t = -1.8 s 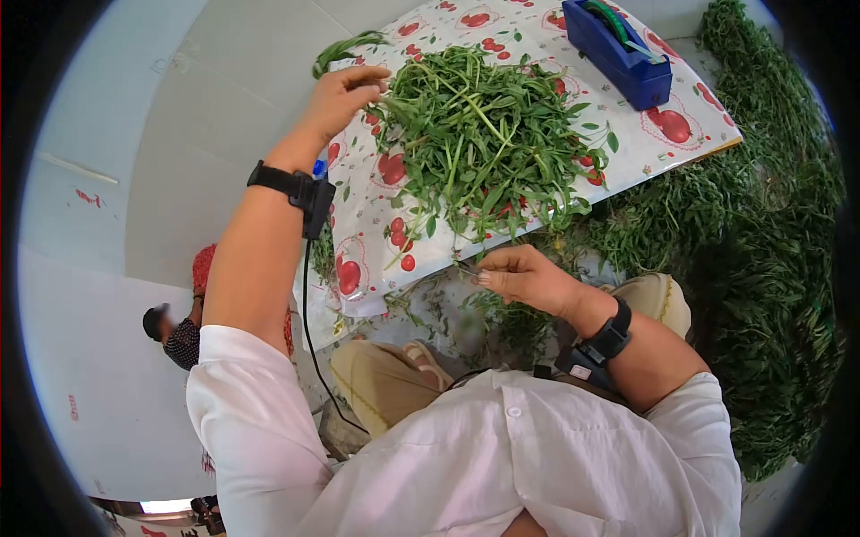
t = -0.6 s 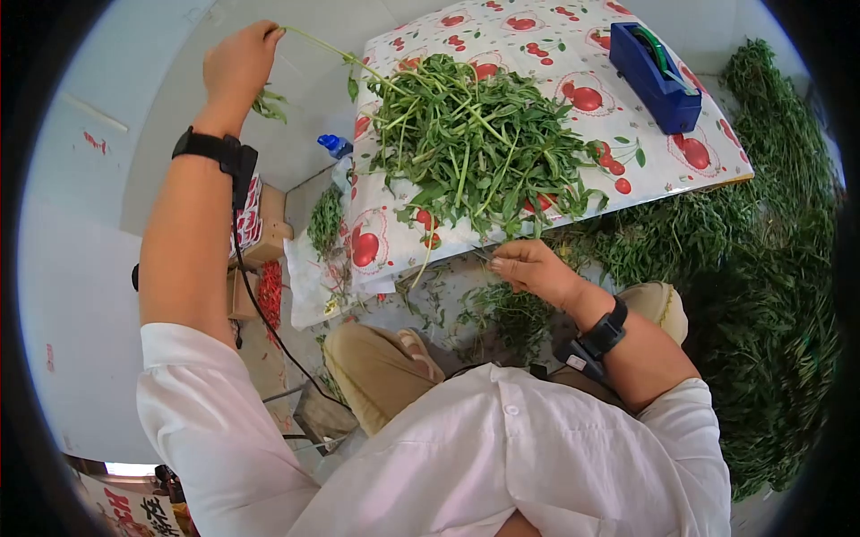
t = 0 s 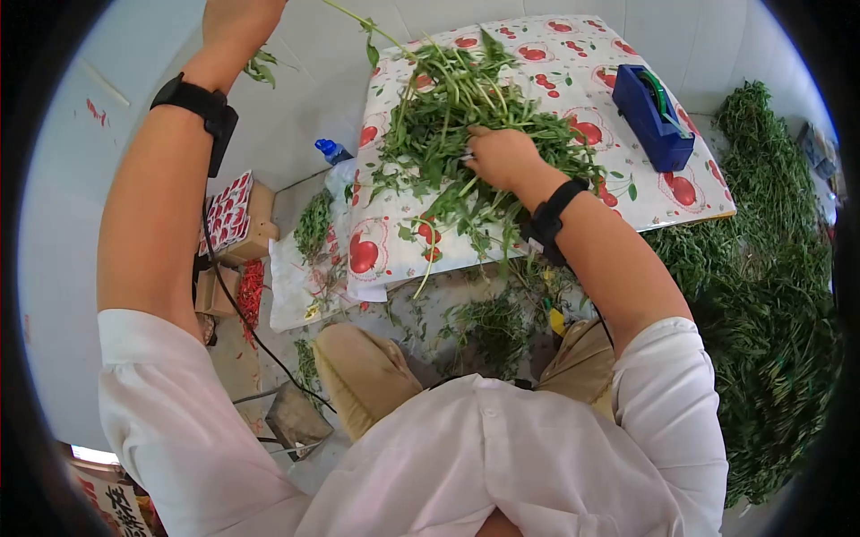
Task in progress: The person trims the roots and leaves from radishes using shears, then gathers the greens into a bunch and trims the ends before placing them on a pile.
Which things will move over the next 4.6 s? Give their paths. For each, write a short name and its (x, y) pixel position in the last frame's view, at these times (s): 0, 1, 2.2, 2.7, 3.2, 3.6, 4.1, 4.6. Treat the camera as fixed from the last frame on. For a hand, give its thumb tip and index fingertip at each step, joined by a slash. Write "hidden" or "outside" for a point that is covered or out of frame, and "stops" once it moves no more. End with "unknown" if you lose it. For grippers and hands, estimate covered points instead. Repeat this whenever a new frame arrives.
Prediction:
small pink-handled shears: (468, 157) hidden hidden hidden (507, 154) (645, 244) (677, 281) (678, 271)
long leafy green stem: (367, 24) (257, 95) hidden hidden (463, 222) (595, 239) (670, 242) (674, 231)
loose pile of leafy greens: (481, 141) (488, 128) (453, 163) (453, 163) (453, 163) (453, 163) (453, 163) (493, 144)
left hand: outside (106, 67)/(101, 69) unknown
right hand: (474, 163)/(481, 155) (520, 131)/(528, 125) unknown

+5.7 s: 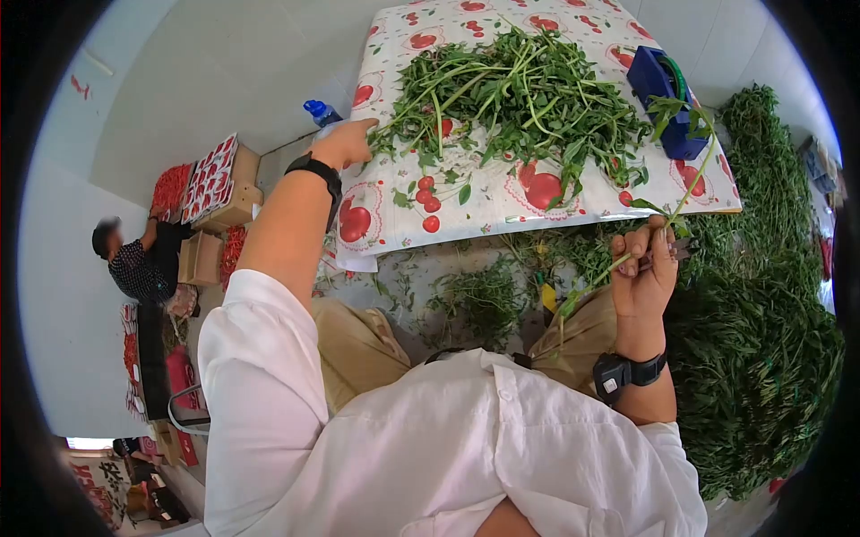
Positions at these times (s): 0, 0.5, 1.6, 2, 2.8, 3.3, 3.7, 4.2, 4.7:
small pink-handled shears: (677, 250) (673, 244) (666, 259) (646, 260) (498, 269) (497, 214) (517, 199) (484, 221) (449, 302)
long leafy green stem: (676, 211) (670, 207) (659, 225) (634, 224) (413, 212) (352, 216) (456, 139) (434, 199) (396, 222)
left hand: (356, 152)/(375, 123) (357, 137)/(361, 130) (444, 140)/(435, 134) (478, 129)/(462, 129) (342, 147)/(367, 128) (233, 209)/(243, 194) (331, 210)/(344, 192) (417, 267)/(424, 270) (386, 291)/(388, 282)
right hand: (664, 232)/(654, 217) (659, 228)/(648, 214) (649, 242)/(639, 229) (621, 240)/(611, 227) (478, 282)/(475, 267) (495, 222)/(486, 203) (490, 197)/(486, 195) (462, 226)/(455, 229) (434, 281)/(435, 299)

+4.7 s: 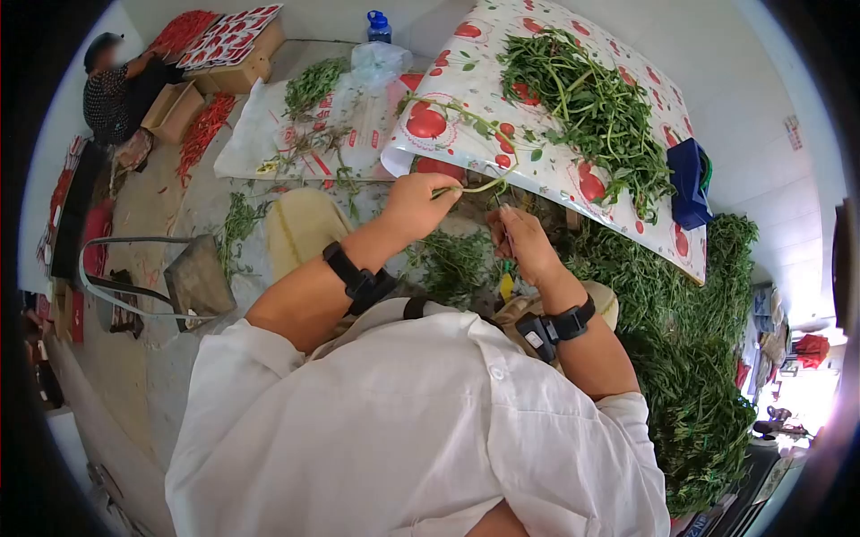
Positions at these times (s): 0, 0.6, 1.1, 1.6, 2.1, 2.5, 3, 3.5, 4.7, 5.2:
small pink-handled shears: (507, 231) (494, 227) (514, 201) (467, 146) (468, 197) (528, 188) (597, 180) hidden (644, 152) (654, 161)
long leafy green stem: (503, 140) (486, 144) (464, 156) (427, 125) (415, 130) (526, 110) (571, 96) (606, 117) (610, 123) (599, 137)
left hand: (457, 193)/(457, 187) (443, 214)/(451, 204) (451, 219)/(455, 211) (412, 210)/(415, 199) (422, 137)/(441, 136) (511, 176)/(520, 174) (515, 85)/(515, 79) (575, 82)/(577, 75) (589, 118)/(584, 110) (562, 140)/(557, 139)
right hand: (506, 206)/(489, 224) (488, 209)/(478, 228) (494, 200)/(503, 197) (464, 153)/(473, 146) (456, 201)/(466, 195) (502, 185)/(504, 181) (595, 165)/(574, 157) (625, 150)/(609, 135) (620, 135)/(607, 141) (634, 143)/(625, 147)

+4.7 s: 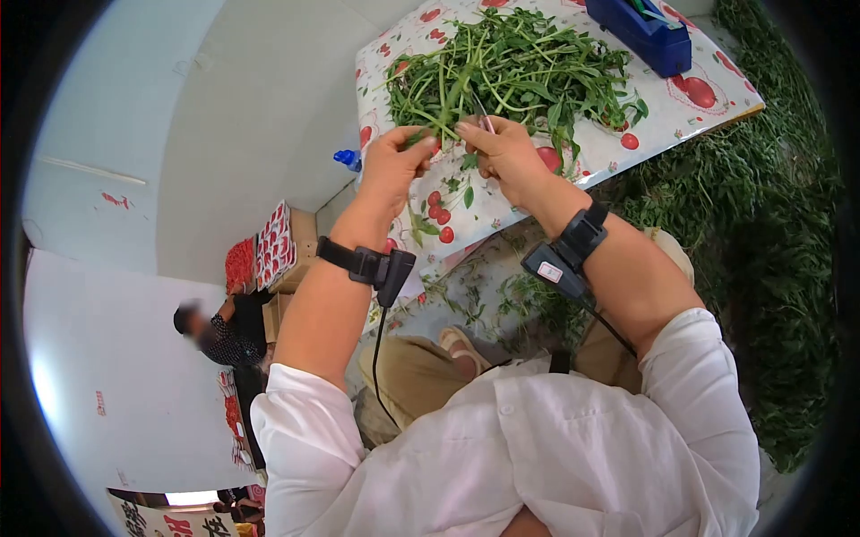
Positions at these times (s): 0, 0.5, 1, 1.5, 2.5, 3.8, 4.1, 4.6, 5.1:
small pink-handled shears: (482, 115) (524, 88) (535, 109) (564, 129) (663, 103) stops
long leafy green stem: (453, 118) (468, 137) (473, 93) hidden hidden hidden hidden hidden hidden
bunch of green stems: hidden hidden hidden hidden (425, 393) (366, 272) (371, 278) (365, 275) (355, 279)
left hand: (435, 142)/(432, 134) (443, 184)/(448, 181) (426, 110)/(435, 111) (426, 86)/(434, 86) (402, 395)/(411, 380) (352, 253)/(366, 248) (353, 255)/(371, 250) (352, 263)/(375, 259) (339, 271)/(361, 261)
right hand: (465, 122)/(469, 137) (499, 95)/(500, 107) (513, 115)/(510, 113) (569, 111)/(545, 120) (543, 185)/(538, 157) (419, 138)/(420, 119) (394, 160)/(389, 159) (410, 235)/(402, 233) (352, 278)/(339, 257)

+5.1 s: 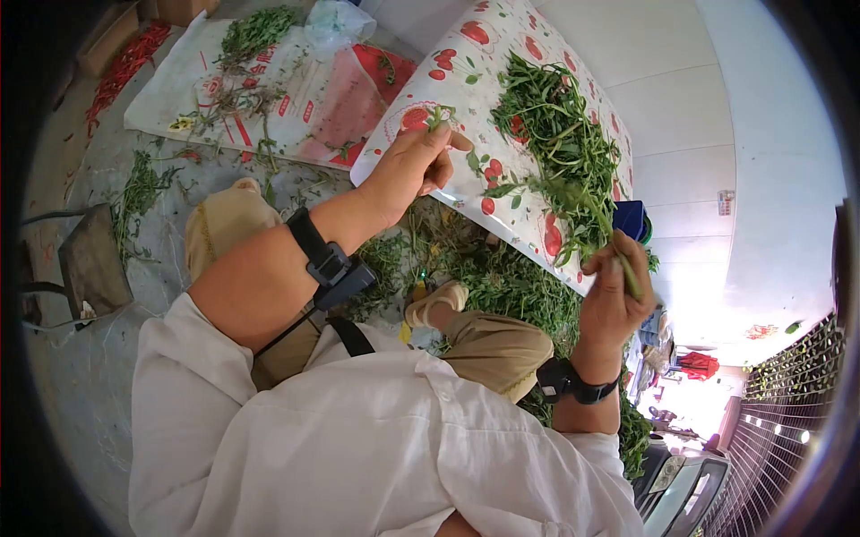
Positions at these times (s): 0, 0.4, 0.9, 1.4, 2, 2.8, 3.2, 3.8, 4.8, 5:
bunch of green stems: (433, 150) (455, 170) (460, 175) (461, 170) (454, 172) (445, 173) (443, 175) (438, 165) stops
left hand: (446, 127)/(469, 154) (468, 157)/(495, 168) (469, 165)/(480, 169) (476, 160)/(489, 174) (476, 160)/(485, 193) (470, 160)/(477, 188) (469, 160)/(477, 187) (463, 148)/(479, 170) (467, 162)/(486, 178) (466, 159)/(483, 176)
right hand: (604, 259)/(612, 233) (496, 204)/(500, 176) (473, 182)/(477, 159) (569, 139)/(568, 128) (573, 167)/(564, 147) (600, 204)/(600, 183) (614, 206)/(620, 198) (510, 240)/(504, 227) (469, 175)/(469, 162) (498, 152)/(503, 145)

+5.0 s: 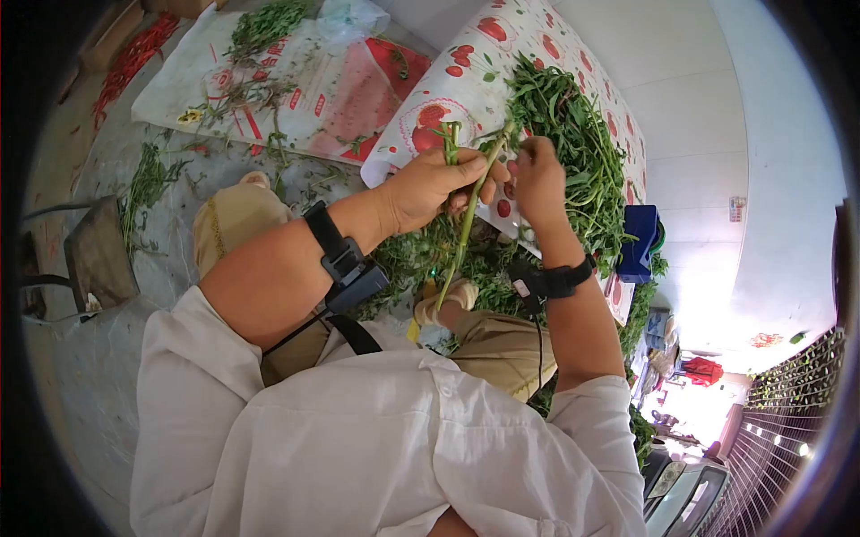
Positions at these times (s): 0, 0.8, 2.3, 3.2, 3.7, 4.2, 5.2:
bunch of green stems: (450, 168) (447, 181) (452, 170) (459, 183) (464, 176) (469, 190) (458, 174)
left hand: (485, 161)/(502, 179) (484, 161)/(482, 192) (476, 154)/(494, 167) (473, 151)/(498, 168) (487, 151)/(516, 164) (494, 173)/(519, 183) (488, 153)/(497, 180)
right hand: (517, 153)/(522, 146) (548, 166)/(541, 169) (467, 203)/(476, 176) (502, 210)/(503, 198) (485, 203)/(491, 183) (489, 206)/(484, 200) (633, 174)/(635, 173)

